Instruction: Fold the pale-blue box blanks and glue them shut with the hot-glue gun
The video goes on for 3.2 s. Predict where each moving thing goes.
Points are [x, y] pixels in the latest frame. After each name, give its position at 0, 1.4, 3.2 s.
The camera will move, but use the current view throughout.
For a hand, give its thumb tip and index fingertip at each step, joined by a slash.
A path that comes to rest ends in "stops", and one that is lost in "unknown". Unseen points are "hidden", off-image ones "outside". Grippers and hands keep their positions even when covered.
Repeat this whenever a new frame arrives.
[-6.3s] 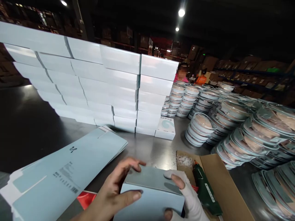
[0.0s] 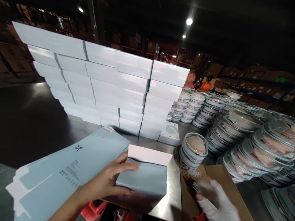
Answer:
pale-blue box: [145, 173] [189, 141] [176, 129]
pale-blue box: [74, 170] [74, 170] [143, 189]
green hot-glue gun: [199, 192] hidden [228, 220]
left hand: [130, 192]/[138, 168] [118, 154]/[122, 146] [132, 189]/[140, 167]
right hand: [187, 197]/[194, 171] [197, 152]/[194, 147] [173, 181]/[174, 169]

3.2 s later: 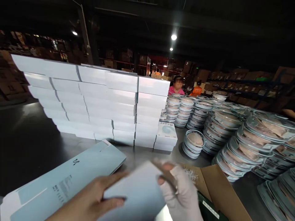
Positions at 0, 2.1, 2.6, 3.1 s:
pale-blue box: [136, 196] [144, 202] [144, 204] [147, 215]
green hot-glue gun: [209, 209] hidden hidden [200, 202]
left hand: [124, 197]/[132, 175] outside/[146, 198] [125, 220]/[132, 193] outside/[132, 204]

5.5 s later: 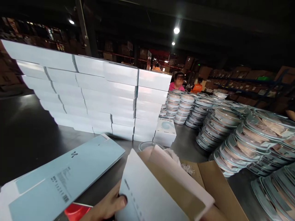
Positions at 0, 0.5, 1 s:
pale-blue box: [161, 190] [146, 179] [134, 191]
left hand: [129, 191]/[135, 182] [122, 197]/[133, 173] [123, 206]/[132, 176]

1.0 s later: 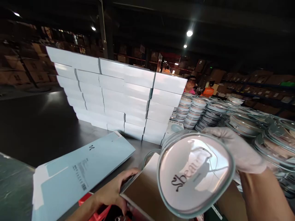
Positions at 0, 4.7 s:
pale-blue box: [145, 192] [184, 125]
left hand: [134, 205]/[143, 176] [101, 139]/[94, 137]
right hand: [194, 140]/[199, 150] [182, 137]/[187, 128]

